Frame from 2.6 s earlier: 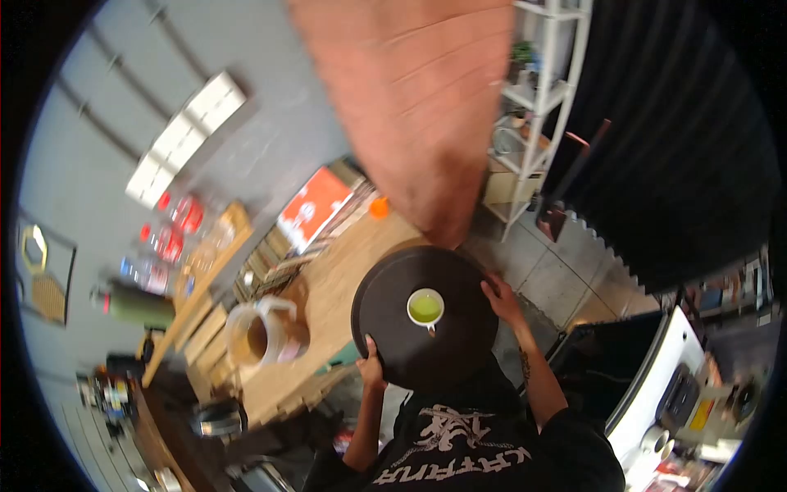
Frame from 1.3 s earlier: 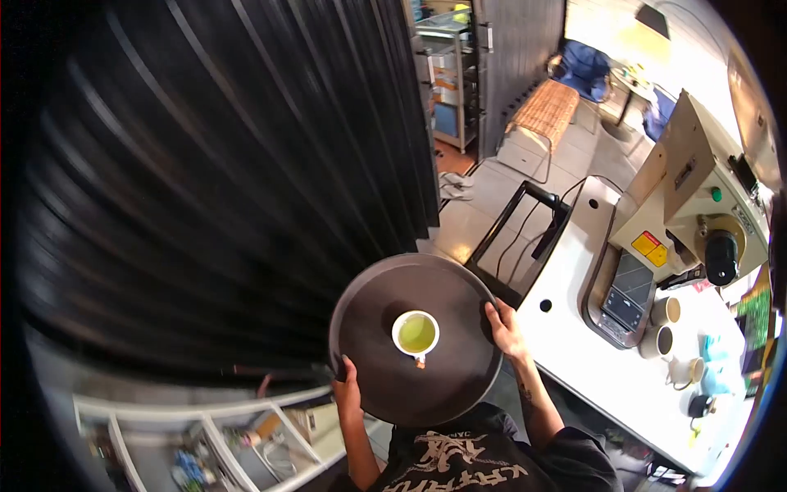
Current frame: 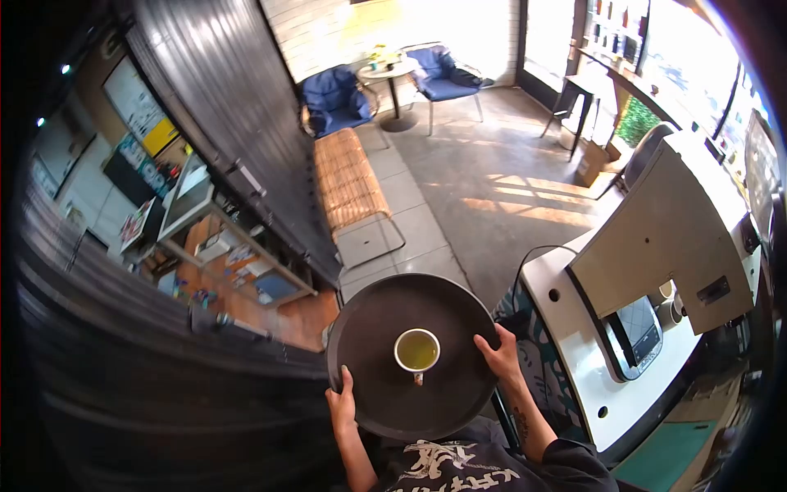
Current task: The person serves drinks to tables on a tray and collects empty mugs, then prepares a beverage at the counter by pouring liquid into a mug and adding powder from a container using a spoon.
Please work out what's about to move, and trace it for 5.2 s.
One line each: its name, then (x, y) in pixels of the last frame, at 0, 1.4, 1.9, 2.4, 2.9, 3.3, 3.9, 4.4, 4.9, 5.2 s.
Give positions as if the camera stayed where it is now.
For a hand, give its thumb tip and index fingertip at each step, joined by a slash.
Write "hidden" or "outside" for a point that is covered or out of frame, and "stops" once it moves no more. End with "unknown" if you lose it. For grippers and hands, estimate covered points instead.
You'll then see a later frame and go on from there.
round dark serving tray: (413, 357) (437, 98) (433, 74) (418, 59) (404, 48) (387, 52) (365, 55) (361, 61) (364, 60) (367, 60)
white cup of green tea: (417, 351) (440, 96) (436, 72) (420, 57) (406, 46) (387, 51) (363, 55) (358, 61) (362, 59) (365, 59)
black mug with wooden handle: hidden (390, 67) (390, 67) (390, 67) (390, 67) (390, 67) (390, 67) (391, 67) (403, 63) (397, 51)
left hand: (345, 366)/(347, 374) (400, 100)/(389, 111) (403, 77)/(405, 86) (393, 63)/(395, 70) (385, 53)/(387, 57) (367, 62)/(366, 70) (347, 53)/(344, 62) (346, 57)/(346, 65) (350, 55)/(351, 64) (352, 56)/(353, 65)
right hand: (475, 338)/(477, 331) (468, 92)/(470, 94) (458, 66)/(460, 70) (438, 51)/(440, 54) (421, 40)/(423, 44) (401, 40)/(403, 43) (390, 65)/(391, 61) (392, 69)/(390, 64) (404, 66)/(403, 60) (394, 50)/(394, 44)

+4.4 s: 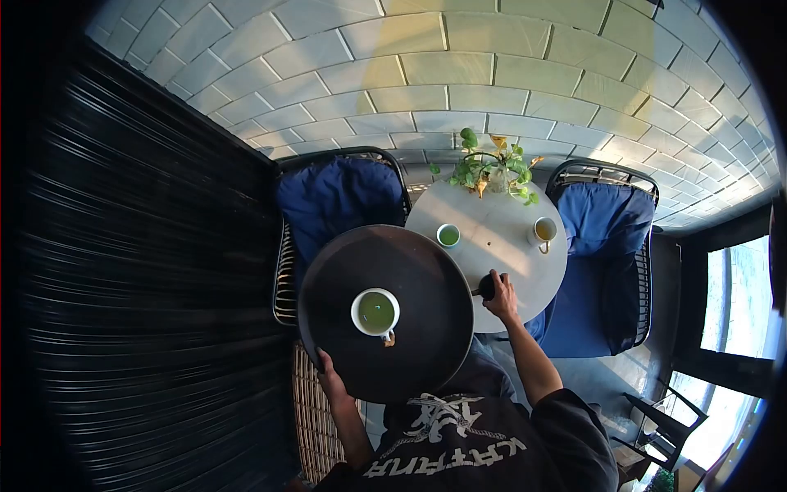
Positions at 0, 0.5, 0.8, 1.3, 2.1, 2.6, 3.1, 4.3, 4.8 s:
round dark serving tray: (385, 314) (398, 314) (409, 309) (419, 305) (359, 326) (373, 319) (367, 314) (411, 307) (544, 379)
white cup of green tea: (375, 311) (390, 312) (401, 307) (417, 298) (487, 289) stops
black mug with wooden handle: (488, 287) (530, 276) (533, 276) (533, 276) (533, 276) (533, 276) (533, 276) (544, 306) (576, 401)
left hand: (319, 350)/(328, 344) (333, 350)/(341, 348) (343, 348)/(350, 346) (358, 339)/(363, 343) (319, 369)/(331, 377) (330, 360)/(341, 365) (324, 356)/(335, 358) (346, 314)/(355, 324) (499, 352)/(495, 343)
right hand: (486, 301)/(493, 270) (525, 291)/(538, 261) (525, 267)/(545, 237) (423, 323)/(417, 269) (481, 303)/(492, 272) (473, 296)/(488, 268) (519, 288)/(518, 285) (535, 329)/(528, 330) (564, 425)/(557, 417)

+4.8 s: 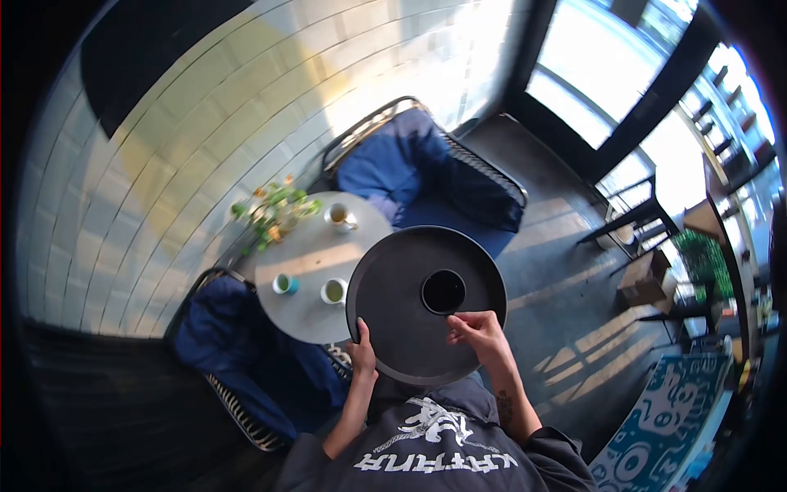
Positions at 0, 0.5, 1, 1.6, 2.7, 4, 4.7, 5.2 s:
round dark serving tray: (425, 305) (582, 314) (636, 296) (652, 234) (611, 262) (606, 260) (659, 262) (677, 359)
black mug with wooden handle: (443, 293) (611, 313) (663, 291) (692, 246) (631, 234) (633, 236) (675, 263) (694, 355)
left hand: (357, 321)/(360, 319) (545, 302)/(530, 303) (618, 264)/(607, 279) (638, 205)/(632, 217) (602, 253)/(594, 271) (595, 250)/(587, 266) (647, 238)/(641, 248) (681, 325)/(671, 330)
right hand: (451, 319)/(447, 319) (604, 334)/(595, 335) (654, 308)/(644, 309) (687, 261)/(684, 266) (632, 240)/(630, 241) (637, 241)/(635, 241) (672, 278)/(667, 280) (686, 367)/(682, 366)

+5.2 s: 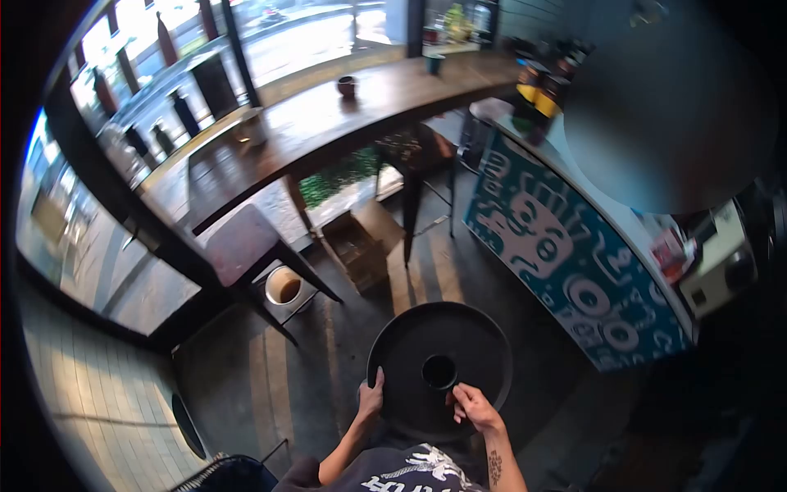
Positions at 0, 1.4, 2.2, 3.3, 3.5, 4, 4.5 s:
round dark serving tray: (440, 371) (683, 402) (719, 376) (721, 285) (717, 270) (710, 238) (697, 218)
black mug with wooden handle: (439, 373) (677, 396) (712, 376) (718, 288) (714, 274) (708, 244) (694, 223)
left hand: (381, 369)/(387, 375) (682, 367)/(672, 373) (713, 353)/(705, 359) (715, 280)/(716, 289) (714, 270)/(714, 279) (709, 249)/(705, 253) (697, 231)/(694, 236)
right hand: (454, 388)/(448, 400) (694, 439)/(694, 442) (718, 402)/(714, 407) (725, 287)/(722, 290) (719, 268)/(715, 269) (707, 226)/(707, 231) (691, 207)/(689, 208)

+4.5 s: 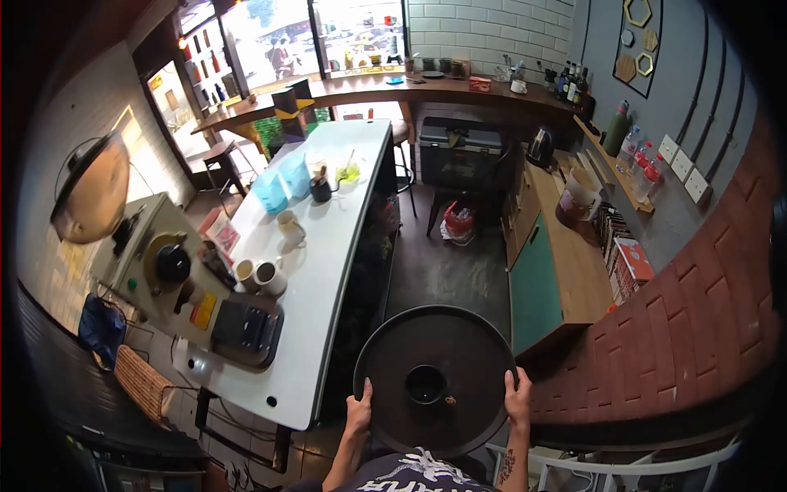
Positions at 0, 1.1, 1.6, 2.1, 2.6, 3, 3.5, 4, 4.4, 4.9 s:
round dark serving tray: (435, 381) (556, 252) (573, 263) (579, 252) (579, 252) hidden hidden hidden hidden hidden
black mug with wooden handle: (425, 385) (553, 258) (572, 260) (561, 239) (477, 197) (366, 217) (315, 256) (307, 258) stops
left hand: (367, 379)/(377, 392) (526, 232)/(519, 248) (546, 251)/(536, 266) (545, 246)/(534, 254) (470, 198)/(460, 192) (377, 213)/(350, 208) (327, 247)/(297, 255) (317, 244)/(288, 252) (308, 242)/(285, 255) (275, 255)/(249, 269)
right hand: (507, 371)/(505, 371) (560, 262)/(553, 267) (575, 262)/(569, 265) (569, 241)/(565, 247) (490, 192)/(494, 200) (380, 208)/(388, 215) (323, 239)/(333, 245) (315, 243)/(326, 247) (312, 239)/(317, 244) (253, 234)/(239, 230)

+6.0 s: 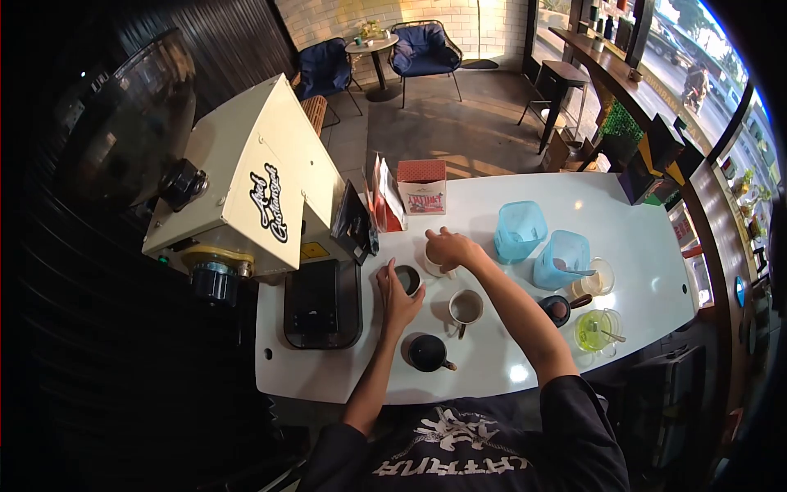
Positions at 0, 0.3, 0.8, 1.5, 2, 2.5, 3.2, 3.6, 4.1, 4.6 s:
black mug with wooden handle: (427, 353) (427, 353) (427, 353) (428, 352) (389, 303) (375, 278) stops
white mug with grey interior: (406, 282) (422, 247) (424, 236) stops
white mug with cream interior: (437, 257) (456, 241) stops
beige mug with brown handle: (465, 309) (465, 309) (465, 309) (465, 309) (464, 309) (464, 310) (468, 310) (473, 309) (487, 315) (490, 317)
glass pitcher of green drink: (596, 331) (596, 331) (596, 331) (596, 331) (596, 331) (596, 331) (596, 331) (597, 330) (595, 330) (640, 342)
left hand: (421, 286)/(391, 258) (435, 256)/(416, 220) (439, 246)/(418, 206) (434, 374)/(429, 330) (389, 323)/(397, 283) (366, 298)/(385, 262) (469, 341)/(448, 292) (486, 327)/(471, 289) (500, 330)/(488, 295) (503, 332)/(493, 298)
right hand: (446, 272)/(428, 239) (459, 257)/(456, 224) (457, 257)/(456, 222) (472, 333)/(463, 285) (468, 329)/(463, 286) (471, 328)/(464, 287) (602, 344)/(609, 326) (614, 338)/(615, 342) (617, 333)/(608, 345) (664, 340)/(658, 350)

